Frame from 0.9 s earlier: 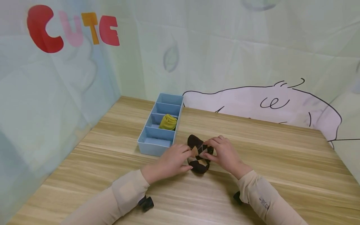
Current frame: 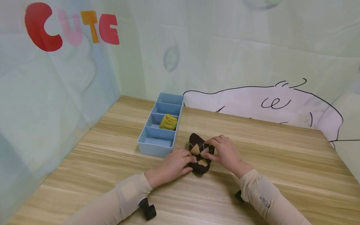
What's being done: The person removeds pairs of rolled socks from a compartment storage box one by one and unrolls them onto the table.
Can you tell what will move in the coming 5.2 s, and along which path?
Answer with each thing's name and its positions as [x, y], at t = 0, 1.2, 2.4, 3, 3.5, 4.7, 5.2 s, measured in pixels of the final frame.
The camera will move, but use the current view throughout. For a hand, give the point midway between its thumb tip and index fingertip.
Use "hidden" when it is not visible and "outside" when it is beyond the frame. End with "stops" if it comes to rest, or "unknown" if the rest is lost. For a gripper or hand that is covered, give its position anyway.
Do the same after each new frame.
brown argyle sock: [199, 150] [198, 148] [199, 146] [200, 145] [200, 143] [201, 141] [203, 140]
right hand: [198, 148] [198, 148] [199, 149] [199, 147] [200, 145] [203, 141] [204, 140]

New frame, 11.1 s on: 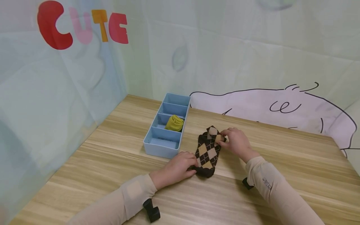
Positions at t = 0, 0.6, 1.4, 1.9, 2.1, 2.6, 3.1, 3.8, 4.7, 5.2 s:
right hand: [213, 138] [215, 135] [217, 134] [217, 133] [218, 132] [219, 132] [219, 131] [217, 131] [215, 134] [215, 134]

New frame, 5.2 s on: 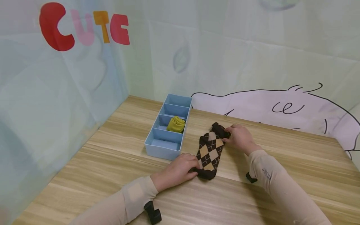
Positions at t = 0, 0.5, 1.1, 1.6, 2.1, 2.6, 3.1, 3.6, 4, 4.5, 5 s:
right hand: [217, 135] [217, 135] [219, 131] [221, 129] [223, 126] stops

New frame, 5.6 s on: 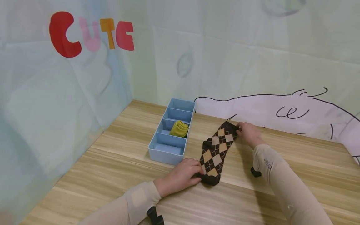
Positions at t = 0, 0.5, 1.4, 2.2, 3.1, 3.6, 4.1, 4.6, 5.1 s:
left hand: [196, 176] [196, 175] [196, 173] [196, 172] [196, 173] [196, 171] [197, 169] stops

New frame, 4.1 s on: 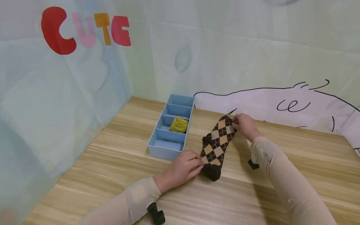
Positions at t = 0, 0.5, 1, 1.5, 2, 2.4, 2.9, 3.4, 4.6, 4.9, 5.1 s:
brown argyle sock: [217, 147] [218, 144] [220, 145] [222, 144] [225, 144] [228, 146] [233, 149] [237, 151] [241, 155] [240, 158] [239, 159]
left hand: [196, 165] [197, 164] [199, 165] [202, 166] [205, 168] [209, 170] [214, 172] [218, 174] [225, 178] [225, 182] [224, 182]
right hand: [225, 123] [226, 119] [228, 120] [230, 120] [232, 122] [235, 123] [240, 126] [242, 127] [246, 131] stops

